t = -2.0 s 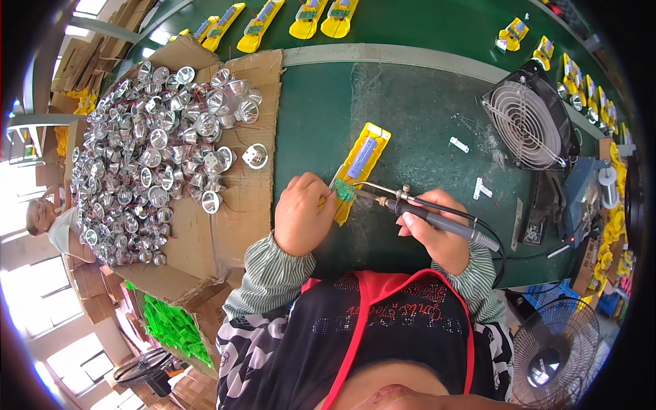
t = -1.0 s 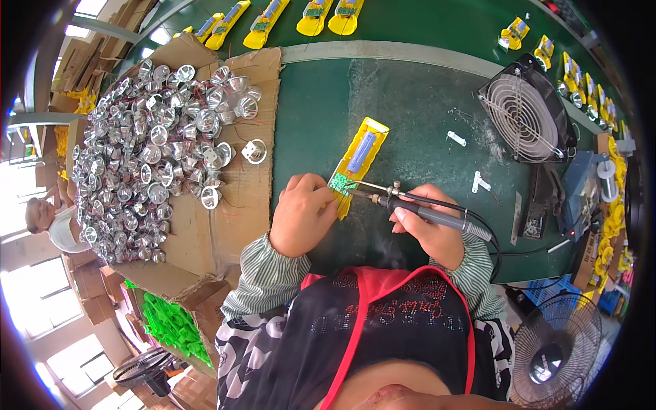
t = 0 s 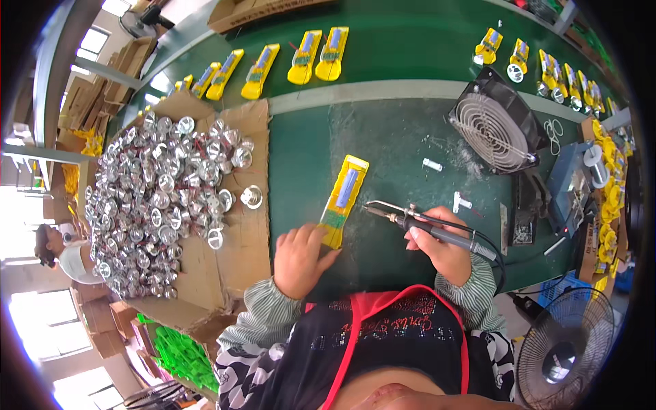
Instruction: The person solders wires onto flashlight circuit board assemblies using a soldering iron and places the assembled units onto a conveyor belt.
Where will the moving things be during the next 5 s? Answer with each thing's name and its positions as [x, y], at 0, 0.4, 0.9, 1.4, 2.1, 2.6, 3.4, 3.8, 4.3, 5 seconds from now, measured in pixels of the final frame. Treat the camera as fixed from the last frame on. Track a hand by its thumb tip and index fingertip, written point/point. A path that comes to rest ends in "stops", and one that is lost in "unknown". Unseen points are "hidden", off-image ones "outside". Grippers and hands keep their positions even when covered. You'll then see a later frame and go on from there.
soldering iron: [436, 233] [466, 215] [462, 216] [451, 228] [437, 243] [430, 244] hidden hidden [414, 239] hidden
yellow flashlight housing with circuit board: [343, 200] [479, 46] stops
yellow flashlight housing with circuit board: [331, 54] [331, 54] [347, 59] [346, 202] stops
silver reflector with wires: [251, 197] [251, 197] [251, 197] [251, 197] [271, 213] [284, 221] [309, 236] stops
left hand: [335, 246]/[325, 227] [420, 71]/[414, 47] [346, 87]/[349, 63] [283, 222]/[281, 204] [255, 207]/[261, 197] [315, 231]/[314, 221] [323, 229]/[320, 228] stops
right hand: [417, 233]/[419, 223] [450, 208]/[453, 202] [443, 212]/[447, 205] [433, 227]/[437, 216] [415, 243]/[417, 231] [408, 245]/[411, 236] unknown

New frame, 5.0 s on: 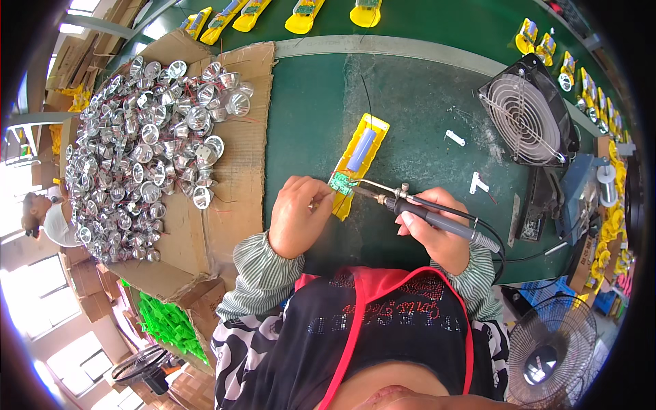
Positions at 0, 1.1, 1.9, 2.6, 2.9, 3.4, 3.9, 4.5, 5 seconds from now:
soldering iron: hidden [440, 214] [490, 200] [486, 199] [473, 207] [463, 220] [437, 219] [434, 216] [431, 217]
yellow flashlight housing with circuit board: [357, 165] [357, 165] [477, 42] [516, 38] stops
yellow flashlight housing with circuit board: [367, 10] [367, 10] [367, 10] [381, 62] [358, 162] stops
left hand: [329, 197]/[325, 195] [329, 196]/[322, 197] [452, 74]/[445, 48] [374, 117]/[382, 78] [300, 165]/[302, 144] [255, 132]/[254, 125] [328, 194]/[323, 193] [330, 202]/[324, 199] [331, 202]/[324, 200]

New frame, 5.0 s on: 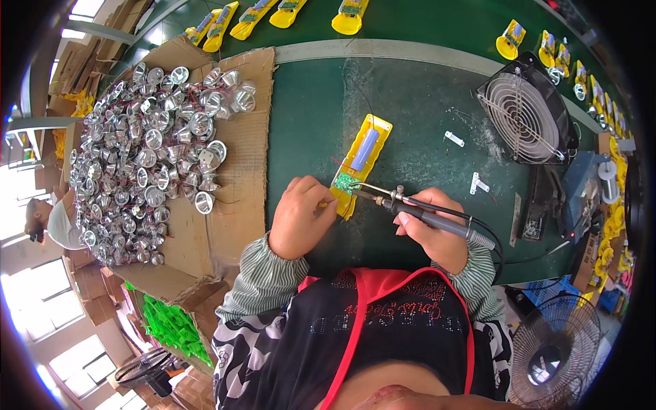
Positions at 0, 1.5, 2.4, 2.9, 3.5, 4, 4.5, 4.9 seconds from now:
soldering iron: [430, 218] [427, 214] [469, 207] [490, 197] [476, 202] [456, 216] [442, 216] [420, 211]
yellow flashlight housing with circuit board: [360, 165] [360, 165] [369, 154] [510, 29] stops
yellow flashlight housing with circuit board: [351, 14] [351, 14] [351, 14] [351, 14] [346, 126] [339, 160] stops
silver reflector with wires: [320, 207] hidden hidden [497, 45] stops
silver reflector with wires: hidden hidden hidden hidden hidden hidden [286, 211] [303, 201]
left hand: [332, 205]/[325, 203] [331, 193]/[325, 190] [351, 206]/[341, 176] [432, 27]/outside [345, 164]/[350, 125] [229, 99]/[227, 96] [295, 177]/[291, 171] [317, 195]/[311, 194]
right hand: [405, 217]/[407, 206] [398, 213]/[400, 201] [447, 202]/[450, 191] [476, 187]/[479, 181] [461, 195]/[464, 186] [435, 214]/[441, 200] [417, 215]/[420, 203] [390, 211]/[393, 200]

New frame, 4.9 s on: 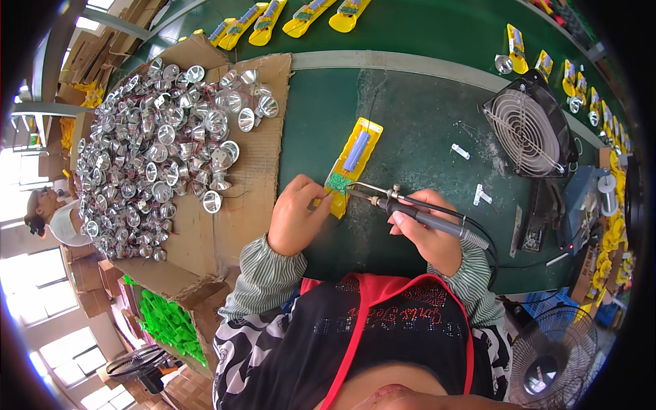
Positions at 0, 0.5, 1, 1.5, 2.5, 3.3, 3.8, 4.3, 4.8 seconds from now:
soldering iron: [426, 218] [422, 215] [433, 217] [427, 215] [438, 215] [487, 210] [481, 204] [459, 217] [443, 222]
yellow flashlight housing with circuit board: [350, 12] [350, 12] [350, 12] [350, 12] [350, 12] [350, 12] [381, 62] [351, 165] [351, 165]
silver reflector with wires: [314, 204] [311, 201] [311, 199] hidden hidden [514, 65] stops
silver reflector with wires: [212, 202] [212, 202] [212, 202] [212, 202] [212, 202] [212, 202] [212, 202] [211, 199] [273, 196]
left hand: [327, 199]/[321, 198] [326, 200]/[321, 201] [326, 199]/[319, 199] [321, 191]/[316, 187] [326, 194]/[320, 192] [413, 33]/[414, 11] [369, 111]/[379, 70] [240, 211]/[238, 203] [292, 186]/[290, 180]
right hand: [398, 218]/[401, 207] [394, 214]/[397, 204] [405, 215]/[407, 204] [398, 212]/[400, 201] [412, 214]/[414, 202] [467, 196]/[470, 192] [463, 200]/[467, 192] [442, 216]/[447, 205] [414, 217]/[417, 207]

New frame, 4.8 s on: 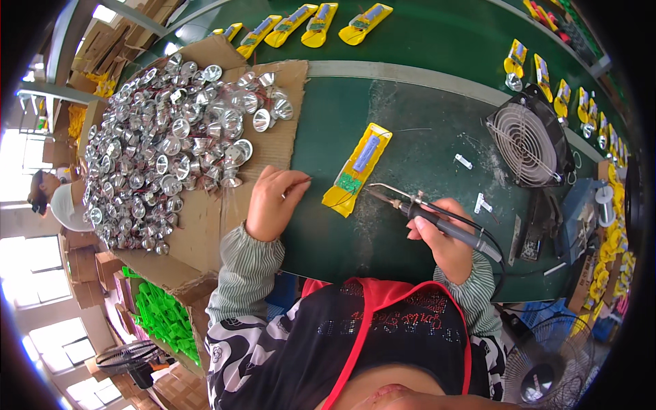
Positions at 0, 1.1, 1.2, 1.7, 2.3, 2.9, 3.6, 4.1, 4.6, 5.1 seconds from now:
soldering iron: [446, 227] [429, 212] [433, 214] [435, 217] [426, 216] [441, 219] [483, 217] [489, 212] [473, 215] [460, 225]
yellow flashlight housing with circuit board: [358, 170] [358, 170] [358, 170] [358, 170] [358, 170] [358, 170] [443, 90] [504, 50] stops
yellow flashlight housing with circuit board: [365, 24] [365, 24] [365, 24] [365, 24] [365, 24] [365, 24] [365, 24] [407, 21] [367, 151] [365, 163]
silver reflector with wires: [284, 195] [319, 201] [320, 200] hidden hidden hidden hidden [498, 71] stops
left hand: [303, 187]/[302, 181] [331, 198]/[326, 197] [331, 197]/[327, 196] [324, 194]/[322, 190] [336, 195]/[333, 193] [336, 195]/[334, 194] [418, 131]/[417, 102] [399, 44]/[398, 19] [361, 195]/[365, 164] [272, 101]/[267, 101]
right hand: [419, 221]/[422, 212] [402, 210]/[405, 200] [407, 211]/[410, 203] [410, 215]/[412, 205] [400, 213]/[402, 205] [417, 217]/[419, 209] [462, 210]/[465, 203] [471, 200]/[473, 196] [461, 210]/[463, 203] [444, 221]/[448, 213]

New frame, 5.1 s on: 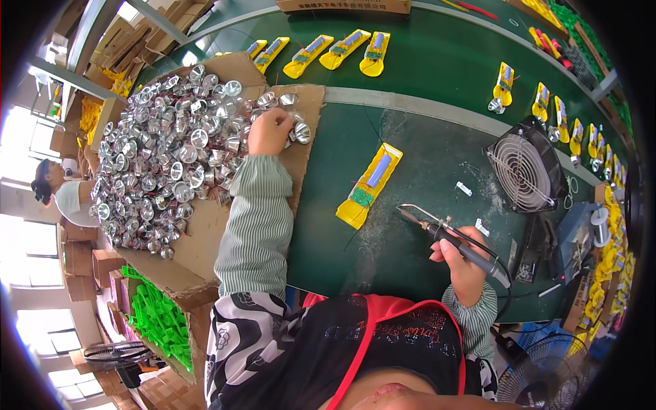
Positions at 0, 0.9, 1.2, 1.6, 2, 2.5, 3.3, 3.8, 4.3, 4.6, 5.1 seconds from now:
soldering iron: [459, 247] [431, 229] [430, 227] [440, 232] [437, 233] [433, 232] [453, 239] [482, 235] [481, 232] [476, 234] [459, 244]
yellow flashlight housing with circuit board: [369, 186] [369, 186] [369, 186] [369, 186] [369, 186] [369, 186] [376, 181] [479, 92] [503, 78] stops
yellow flashlight housing with circuit board: [375, 53] [375, 53] [375, 53] [375, 53] [375, 53] [375, 53] [375, 53] [375, 53] [412, 57] [385, 155] [366, 187]
silver reflector with wires: [281, 128] [336, 207] [337, 207] [336, 206] hidden hidden hidden [464, 110] [498, 98] stops
left hand: [290, 121]/[284, 120] [348, 207]/[344, 204] [348, 207]/[344, 205] [348, 207]/[344, 205] [351, 210]/[349, 206] [353, 209]/[349, 206] [357, 221]/[351, 205] [467, 113]/[463, 89] [407, 90]/[411, 65] [369, 201]/[383, 175] [292, 117]/[282, 125]
right hand: [444, 243]/[448, 236] [407, 225]/[410, 217] [406, 223]/[409, 216] [418, 229]/[420, 220] [414, 231]/[417, 222] [408, 228]/[411, 221] [433, 236]/[435, 228] [465, 226]/[467, 221] [463, 223]/[465, 219] [461, 229]/[465, 221] [440, 238]/[443, 231]

